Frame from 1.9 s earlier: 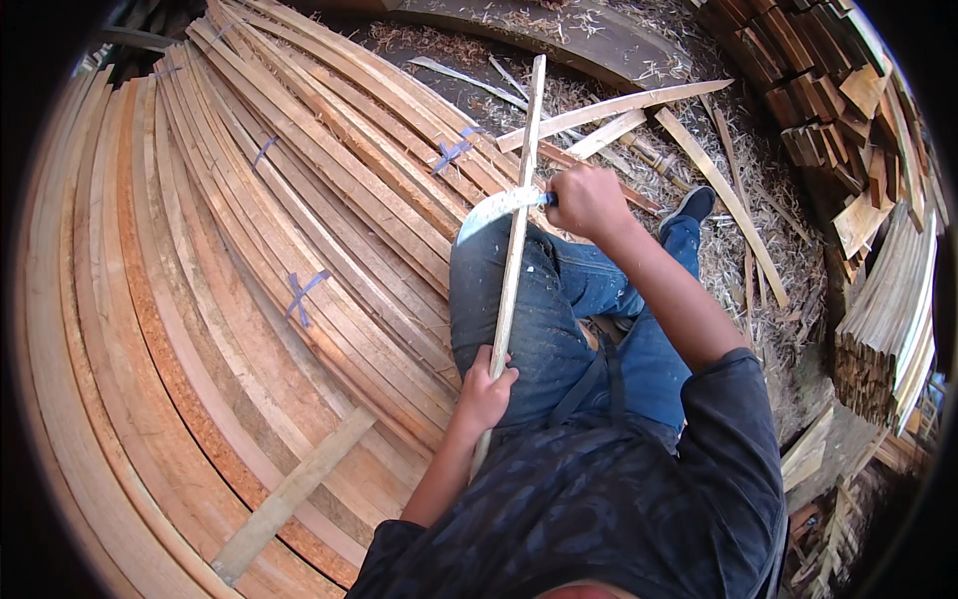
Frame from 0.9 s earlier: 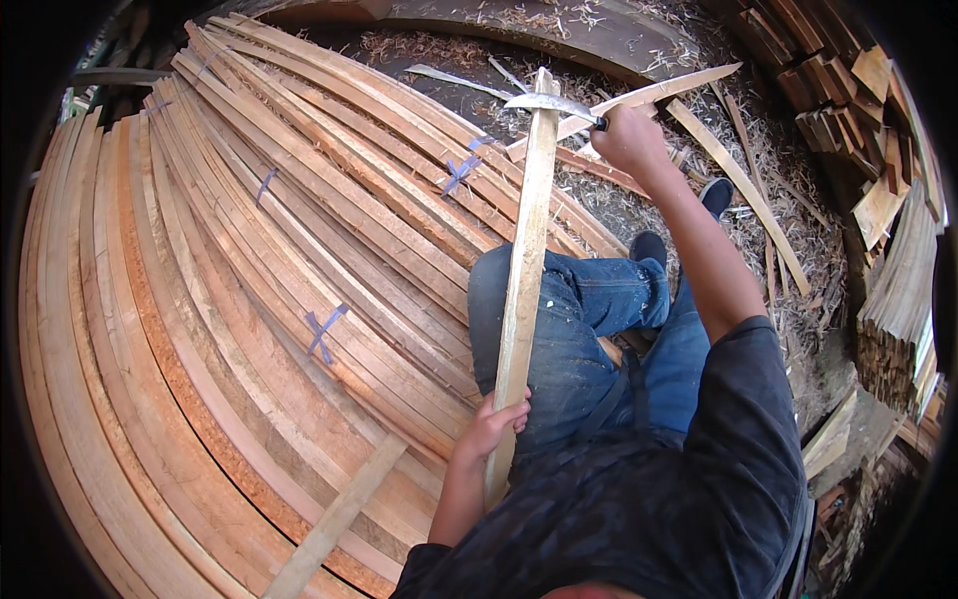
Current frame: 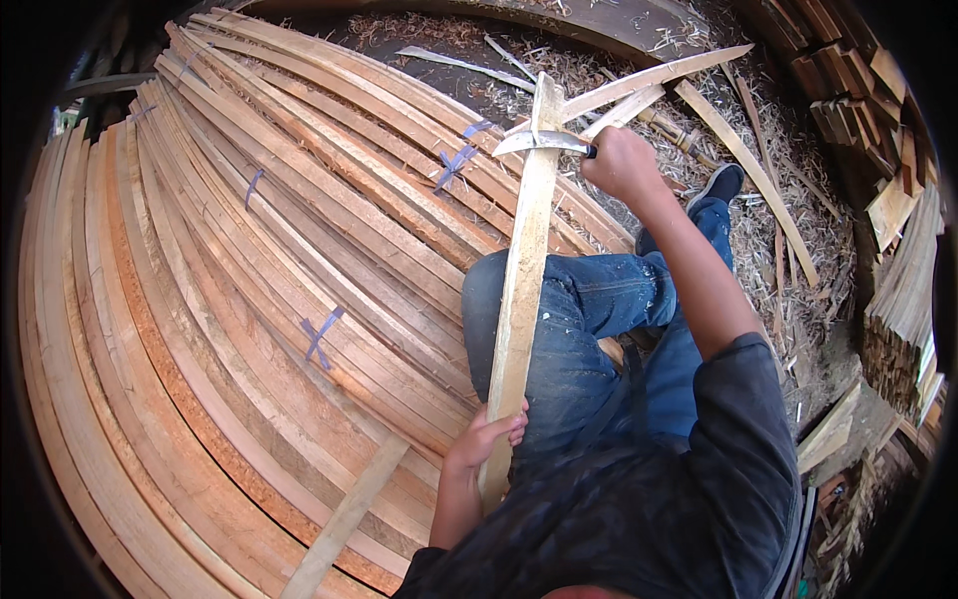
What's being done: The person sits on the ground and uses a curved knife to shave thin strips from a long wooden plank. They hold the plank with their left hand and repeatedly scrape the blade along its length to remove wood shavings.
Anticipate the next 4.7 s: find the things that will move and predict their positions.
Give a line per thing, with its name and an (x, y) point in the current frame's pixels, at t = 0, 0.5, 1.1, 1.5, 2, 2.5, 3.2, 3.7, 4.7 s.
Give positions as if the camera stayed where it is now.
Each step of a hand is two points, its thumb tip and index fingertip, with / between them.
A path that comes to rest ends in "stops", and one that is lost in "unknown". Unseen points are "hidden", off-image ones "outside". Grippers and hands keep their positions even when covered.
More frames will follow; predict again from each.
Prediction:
long pale wooden plank: (521, 292) (520, 289) (515, 306) (524, 338) (536, 338) (542, 340) (538, 324) (542, 316) (541, 324)
curved knife with dark handle: (557, 141) (541, 140) (664, 264) (635, 239) (550, 339) (631, 162) (555, 320) (646, 251) (583, 291)
left hand: (519, 417)/(527, 404) (518, 416)/(525, 403) (510, 403)/(528, 395) (531, 387)/(541, 382) (548, 383)/(544, 381) (553, 389)/(544, 382) (549, 386)/(533, 379) (549, 387)/(534, 383) (547, 393)/(515, 381)
right hand: (594, 161)/(606, 160) (598, 146)/(609, 145) (647, 274)/(649, 288) (642, 268)/(639, 286) (563, 357)/(601, 349) (636, 205)/(667, 217) (563, 326)/(610, 307) (638, 265)/(668, 280) (618, 289)/(627, 288)

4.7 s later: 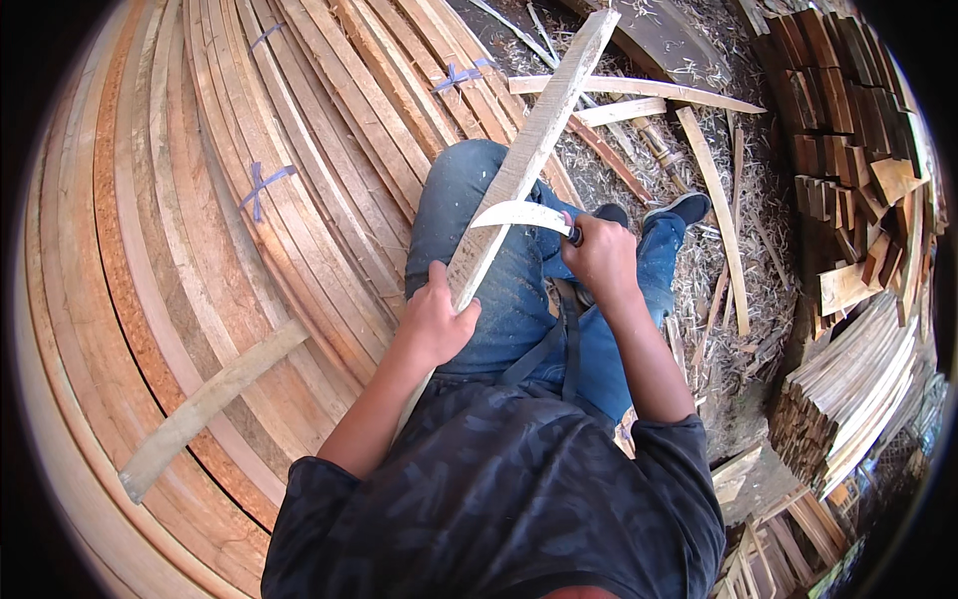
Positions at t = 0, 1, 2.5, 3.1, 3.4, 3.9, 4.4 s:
long pale wooden plank: (491, 228) (495, 229) (482, 222) (466, 246) (467, 248) (474, 252) (475, 254)
curved knife with dark handle: (539, 216) (539, 211) (653, 163) (554, 253) (509, 287) (515, 255) (486, 290)
left hand: (475, 300)/(444, 280) (484, 293)/(447, 276) (477, 288)/(437, 264) (444, 357)/(401, 309) (454, 350)/(408, 317) (463, 340)/(421, 303) (467, 338)/(426, 298)
right hand: (574, 224)/(583, 227) (588, 203)/(596, 208) (638, 188)/(642, 203) (550, 267)/(559, 278) (526, 294)/(532, 295) (553, 260)/(555, 251) (529, 287)/(536, 282)

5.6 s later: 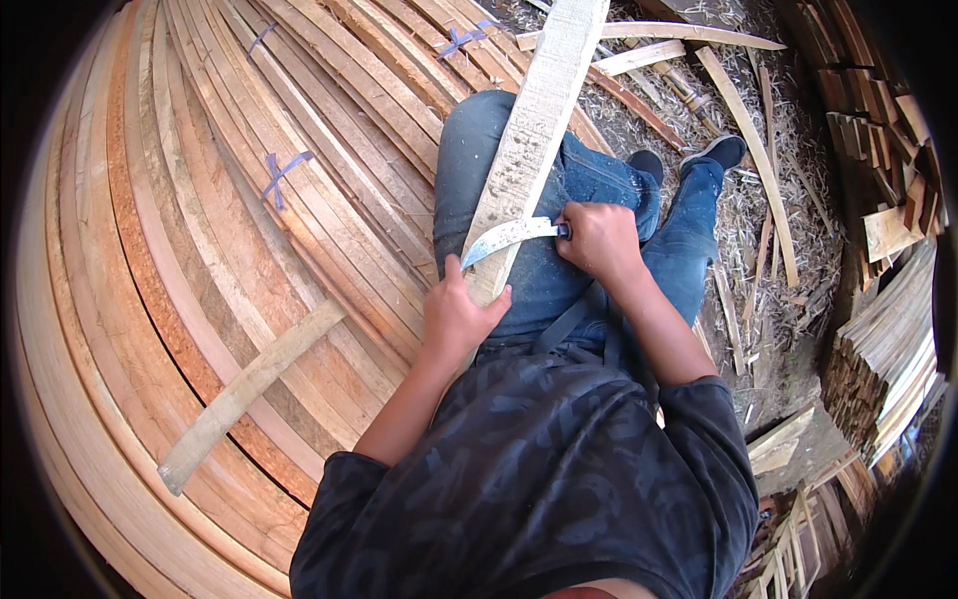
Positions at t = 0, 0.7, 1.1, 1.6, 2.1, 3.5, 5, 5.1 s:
long pale wooden plank: (504, 210) (501, 199) (498, 199) (507, 203) (508, 204) (521, 187) stops
curved knife with dark handle: (528, 228) (556, 180) (558, 195) (525, 215) (580, 128) (622, 103) (567, 141) (590, 101)
left hand: (504, 289)/(463, 268) (501, 288)/(455, 264) (499, 287)/(462, 261) (498, 288)/(452, 246) stops
right hand: (573, 219)/(577, 211) (568, 203)/(577, 206) (581, 235)/(594, 213) (577, 214)/(580, 188) (601, 173)/(607, 150) (633, 147)/(644, 130) (618, 140)/(618, 116) (629, 119)/(632, 99)

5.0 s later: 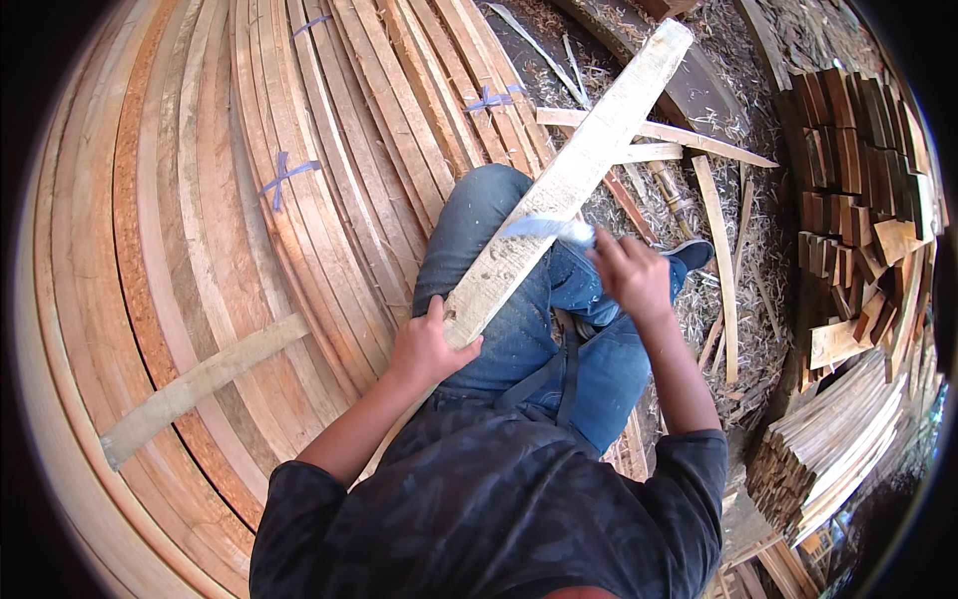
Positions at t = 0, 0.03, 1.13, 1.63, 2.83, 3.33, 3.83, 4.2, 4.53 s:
long pale wooden plank: (510, 255) (511, 254) (516, 265) (512, 278) (518, 273) (515, 273) (515, 259) (518, 268) (482, 250)
curved knife with dark handle: (563, 229) (593, 198) (515, 258) (632, 195) (593, 204) (539, 244) (644, 169) (700, 160) (655, 225)
left hand: (478, 339)/(436, 301) (478, 341)/(437, 302) (468, 354)/(451, 333) (470, 352)/(453, 332) (469, 352)/(453, 336) (468, 354)/(450, 343) (463, 345)/(448, 329) (456, 352)/(441, 337) (437, 349)/(438, 316)
right hand: (608, 239)/(614, 219) (622, 223)/(630, 205) (532, 284)/(555, 291) (633, 214)/(654, 234) (593, 227)/(625, 246) (550, 254)/(592, 254) (644, 188)/(663, 215) (671, 173)/(676, 198) (624, 236)/(623, 255)

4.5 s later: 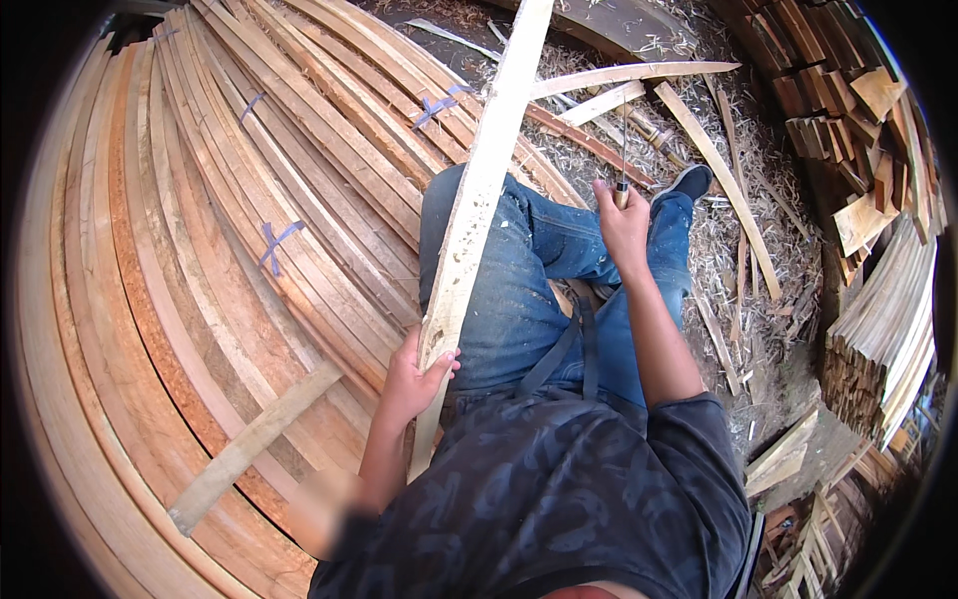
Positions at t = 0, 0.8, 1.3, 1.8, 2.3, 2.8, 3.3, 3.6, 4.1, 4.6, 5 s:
long pale wooden plank: (464, 247) (481, 239) (498, 237) (496, 243) (482, 250) (477, 260) (471, 271) (472, 281) (471, 280) (485, 243) (490, 244)
curved knife with dark handle: (623, 162) (493, 210) (541, 86) (579, 97) (557, 133) (505, 251) (490, 266) (492, 266) (517, 263) (527, 276) (523, 268)
left hand: (451, 352)/(444, 321) (460, 353)/(447, 328) (470, 342)/(452, 321) (470, 346)/(451, 340) (458, 361)/(439, 331) (445, 386)/(451, 326) (442, 378)/(460, 329) (416, 416)/(452, 384) (427, 417)/(456, 395) (471, 337)/(483, 322) (479, 330)/(490, 311)
right hand: (595, 184)/(603, 203) (546, 174)/(551, 171) (572, 133)/(581, 132) (614, 120)/(623, 120) (574, 179)/(591, 179) (528, 293)/(529, 272) (519, 309)/(522, 289) (520, 303)/(523, 285) (537, 296)/(542, 284) (545, 307)/(552, 296) (545, 282)/(572, 276)

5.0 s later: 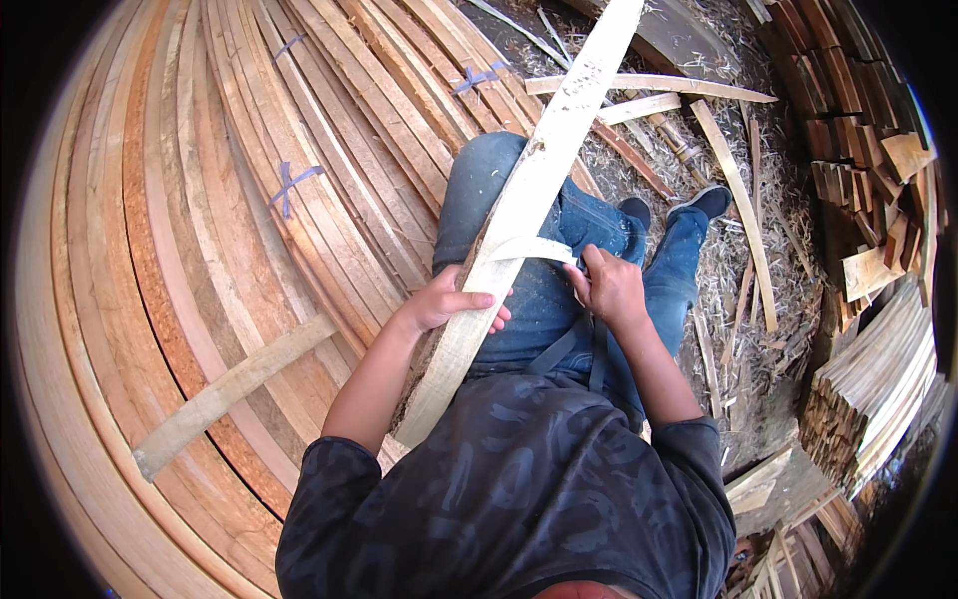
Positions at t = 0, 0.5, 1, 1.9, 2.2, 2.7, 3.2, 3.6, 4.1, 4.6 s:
long pale wooden plank: (518, 219) (520, 207) (518, 204) (534, 204) (545, 199) (540, 201) (545, 187) (545, 175) (539, 165) (533, 170)
curved knife with dark handle: (545, 250) (602, 203) (698, 149) (540, 237) (626, 177) (599, 172) (612, 168) (633, 139) (584, 237) (600, 212)
left hand: (494, 302)/(505, 287) (483, 286)/(492, 287) (480, 288)/(486, 288) (495, 293)/(503, 285) (500, 294)/(506, 283) (498, 295)/(504, 284) (494, 294)/(501, 284) (486, 292)/(494, 285) (474, 286)/(482, 281) (484, 316)/(473, 278)
right hand: (564, 267)/(591, 266) (613, 229)/(630, 237) (701, 174)/(701, 193) (550, 252)/(592, 258) (634, 188)/(666, 209) (603, 186)/(641, 202) (614, 178)/(648, 195) (635, 156)/(651, 193) (586, 249)/(588, 281) (599, 222)/(599, 257)

